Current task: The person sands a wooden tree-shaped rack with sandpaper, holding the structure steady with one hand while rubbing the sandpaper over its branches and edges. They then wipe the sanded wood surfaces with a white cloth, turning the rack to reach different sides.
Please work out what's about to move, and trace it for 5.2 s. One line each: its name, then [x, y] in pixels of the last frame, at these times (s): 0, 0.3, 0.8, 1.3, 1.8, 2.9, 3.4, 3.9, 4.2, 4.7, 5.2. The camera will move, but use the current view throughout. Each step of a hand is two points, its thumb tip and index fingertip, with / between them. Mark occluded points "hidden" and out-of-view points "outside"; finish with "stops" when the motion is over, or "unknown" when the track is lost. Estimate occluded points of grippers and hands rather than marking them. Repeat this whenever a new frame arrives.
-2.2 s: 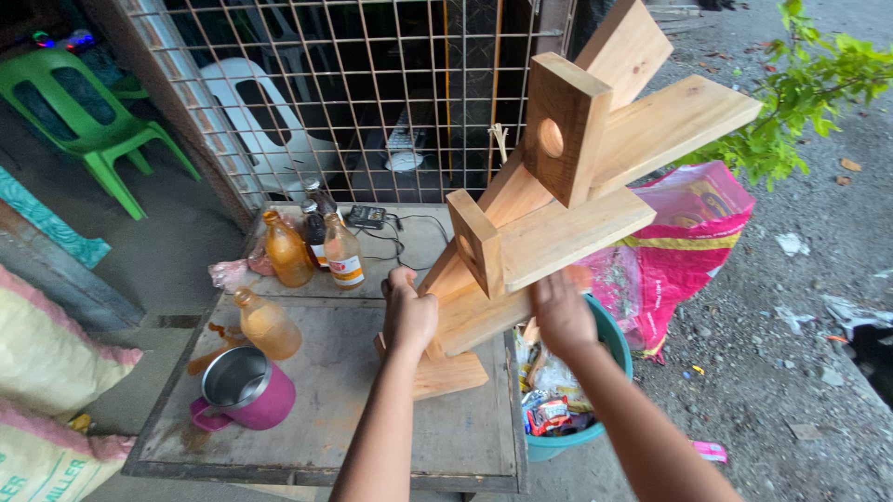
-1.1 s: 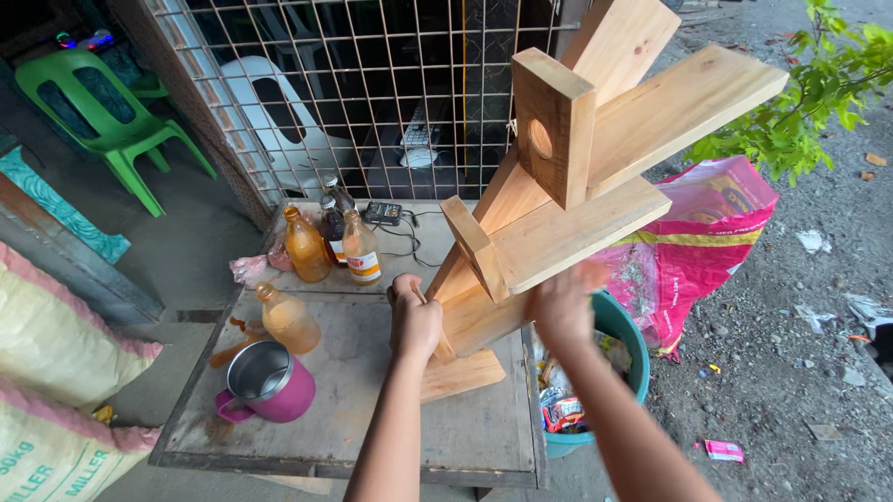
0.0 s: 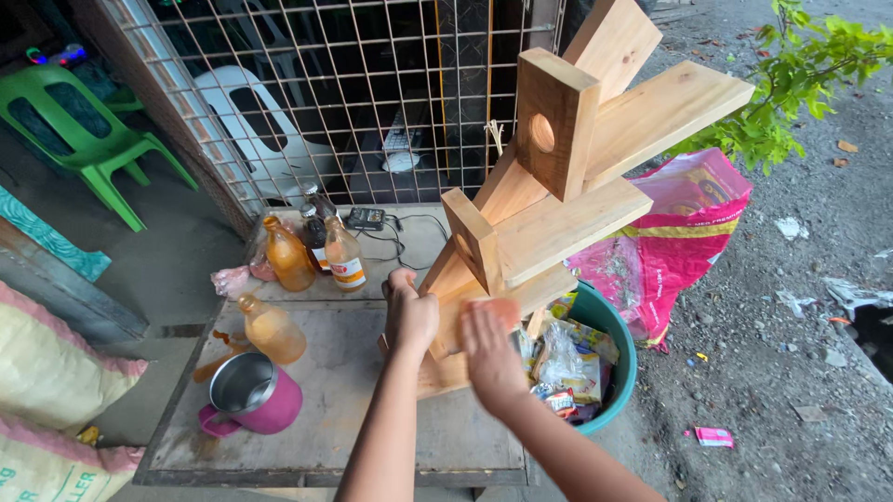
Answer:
wooden tree-shaped rack: [533, 216] [517, 218] [475, 240] [411, 267] [445, 270] [447, 270] [436, 267] [409, 262] [422, 262] [447, 266] [441, 263]
folded orange sandpaper with white backing: [493, 312] [548, 282] [425, 354] [399, 379] hidden [387, 372] [401, 365] [390, 360] [390, 347] [410, 359] [417, 360]
left hand: [426, 292]/[409, 271] [410, 301]/[395, 280] [354, 322]/[356, 311] [344, 359]/[355, 351] [335, 360]/[372, 349] [338, 355]/[357, 334] [365, 343]/[333, 330] [337, 377]/[324, 305] [339, 363]/[348, 303] [365, 347]/[374, 303] [387, 357]/[375, 299]
right hand: [486, 343]/[478, 306] [509, 323]/[507, 283] [410, 387]/[393, 332] [366, 409]/[358, 381] [367, 407]/[363, 366] [383, 406]/[372, 367] [394, 407]/[385, 366] [390, 404]/[370, 357] [376, 393]/[367, 350] [387, 396]/[380, 348] [391, 397]/[384, 352]

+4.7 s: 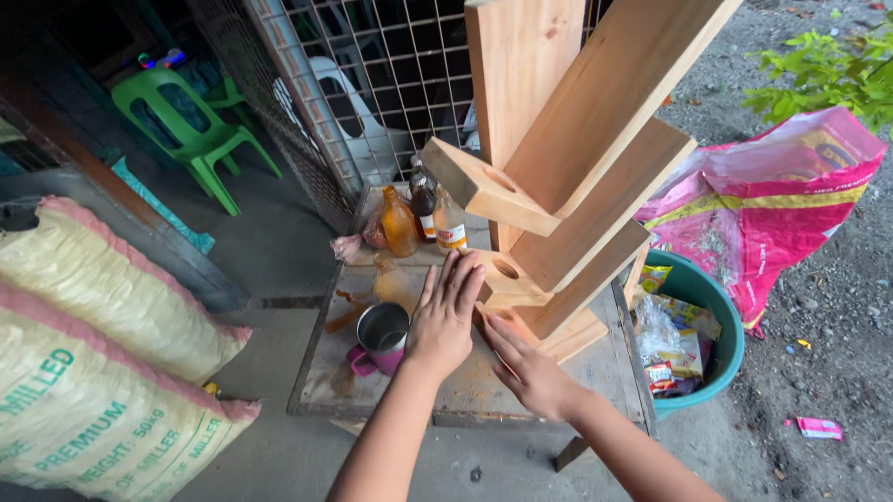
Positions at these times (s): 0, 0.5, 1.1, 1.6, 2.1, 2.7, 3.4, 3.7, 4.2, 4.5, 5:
folded orange sandpaper with white backing: [505, 321] [512, 322] [502, 310] [503, 326] [516, 328] [511, 322] [516, 326] [510, 327] [530, 325] [530, 326] [513, 327]
left hand: [465, 307]/[479, 264] [491, 314]/[483, 259] [501, 282]/[488, 265] [501, 283]/[489, 267] [496, 281]/[486, 270] [499, 282]/[489, 269] stops
right hand: [484, 354]/[476, 310] [488, 355]/[480, 314] [484, 348]/[479, 315] [484, 354]/[476, 316] [486, 338]/[488, 312] [485, 347]/[492, 315] [509, 369]/[508, 318] [493, 374]/[482, 323] [522, 355]/[521, 314] [516, 360]/[516, 319] [505, 368]/[496, 322]

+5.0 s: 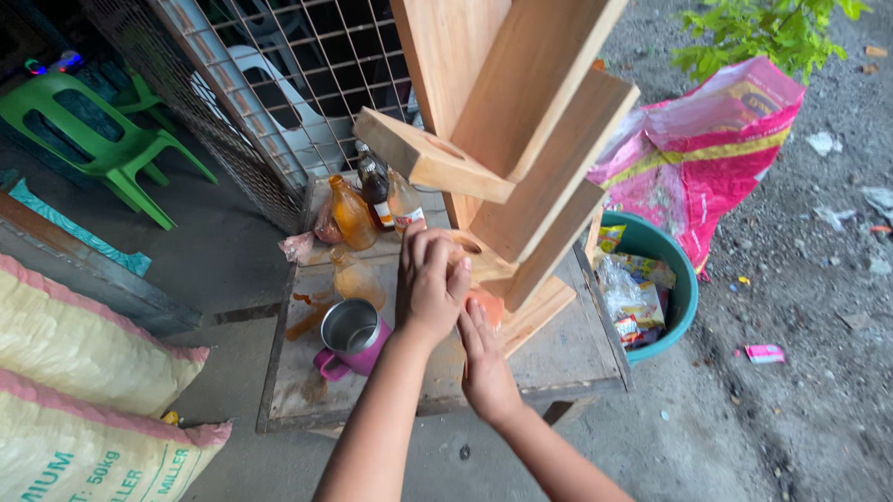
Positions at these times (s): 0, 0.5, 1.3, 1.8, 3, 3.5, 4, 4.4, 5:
wooden tree-shaped rack: [505, 197] [492, 204] [439, 217] [430, 225] [417, 233] stops
folded orange sandpaper with white backing: [483, 310] [501, 330] [455, 336] [451, 338] [448, 342] [446, 341] [444, 344] [434, 343] [450, 333]
left hand: [468, 264]/[457, 256] [507, 365]/[479, 305] [474, 344]/[457, 311] [471, 346]/[445, 312] [456, 337]/[437, 323] [462, 336]/[441, 327] stops
right hand: [480, 351]/[466, 307] [535, 320]/[502, 316] [494, 280]/[491, 270] [486, 292]/[480, 290] [480, 302]/[474, 297] [480, 302]/[475, 300] stops

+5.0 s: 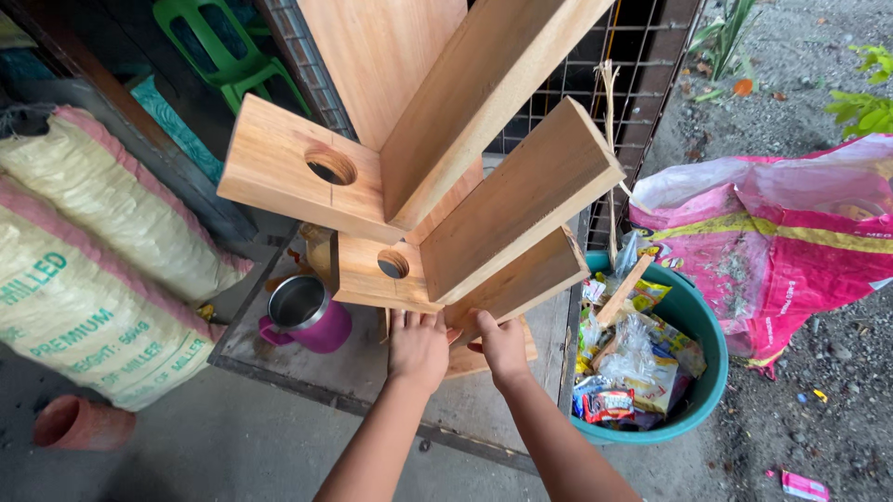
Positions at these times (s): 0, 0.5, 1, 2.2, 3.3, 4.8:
folded orange sandpaper with white backing: [440, 332] [427, 341] [430, 335] [407, 314] [409, 316] [407, 309]
left hand: [450, 341]/[434, 319] [454, 347]/[442, 315] [451, 343]/[437, 317] [446, 354]/[438, 308] [434, 350]/[432, 326] [437, 335]/[435, 300]

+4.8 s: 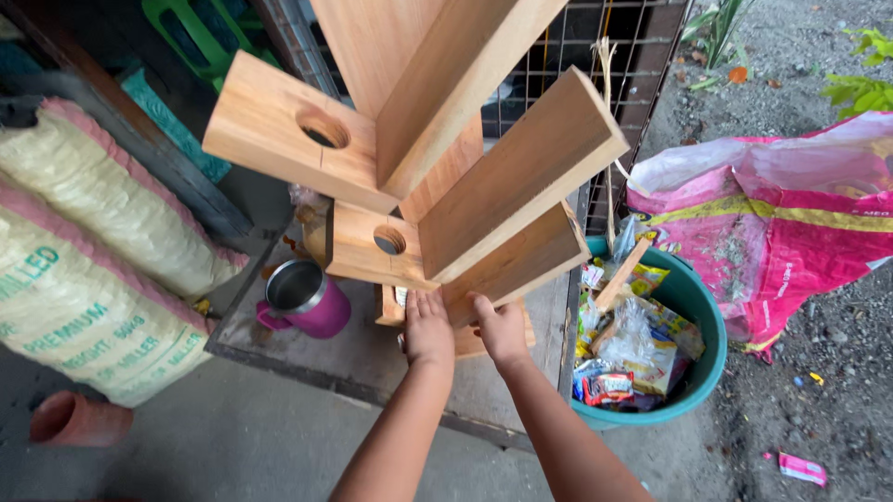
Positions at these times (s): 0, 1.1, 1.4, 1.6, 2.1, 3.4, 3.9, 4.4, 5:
folded orange sandpaper with white backing: [406, 298] [409, 310] [403, 302] [405, 308] [405, 302] [404, 314] [407, 312] [391, 347] [472, 377]
left hand: [436, 323]/[434, 288] [442, 330]/[438, 294] [440, 329]/[436, 296] [438, 333]/[436, 296] [435, 331]/[428, 300] [417, 344]/[428, 304] [428, 334]/[431, 292] [422, 392]/[436, 363] [450, 372]/[447, 352]
right hand: [472, 296]/[469, 302] [476, 298]/[474, 303] [472, 297]/[470, 310] [472, 299]/[471, 307] [473, 298]/[471, 306] [471, 298]/[469, 308] [471, 299]/[467, 307] [466, 334]/[468, 327] [477, 373]/[470, 354]

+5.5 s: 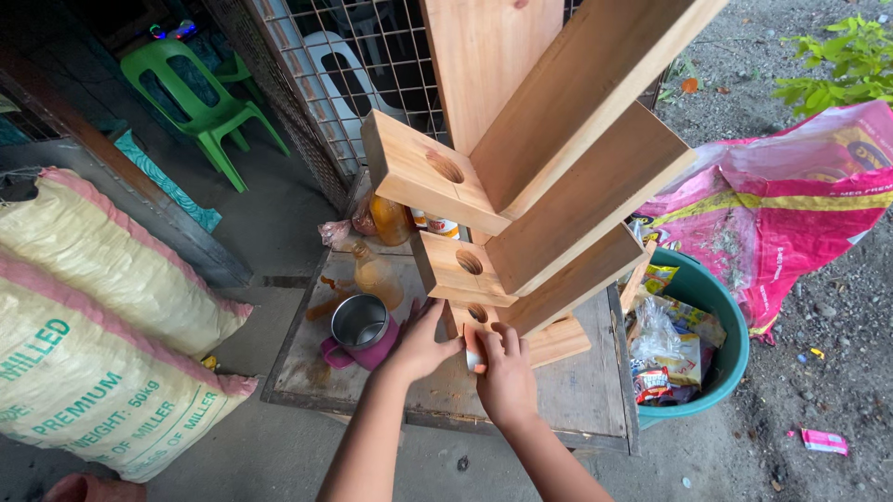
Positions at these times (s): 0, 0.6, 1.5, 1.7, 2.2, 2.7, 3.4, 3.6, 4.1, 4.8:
wooden tree-shaped rack: [508, 226] [536, 237] [537, 243] [541, 245] [536, 227] [538, 226] [539, 231] [528, 224] stops
folded orange sandpaper with white backing: [477, 351] [498, 382] [494, 367] [488, 364] [476, 350] [485, 340] [496, 357] [491, 349] [476, 351] [483, 345]
left hand: [463, 346]/[441, 292] [479, 370]/[458, 318] [462, 411]/[445, 339] [464, 406]/[448, 333] [478, 391]/[454, 327] [470, 391]/[455, 322] [468, 399]/[452, 330] [469, 396]/[449, 325] [481, 401]/[452, 327] [474, 385]/[450, 322]
right hand: [482, 368]/[479, 328] [507, 412]/[486, 349] [504, 398]/[484, 348] [499, 381]/[483, 337] [498, 374]/[486, 329] [504, 379]/[488, 326] [502, 370]/[492, 322] [502, 390]/[489, 324] [499, 395]/[480, 324] [497, 380]/[477, 319]

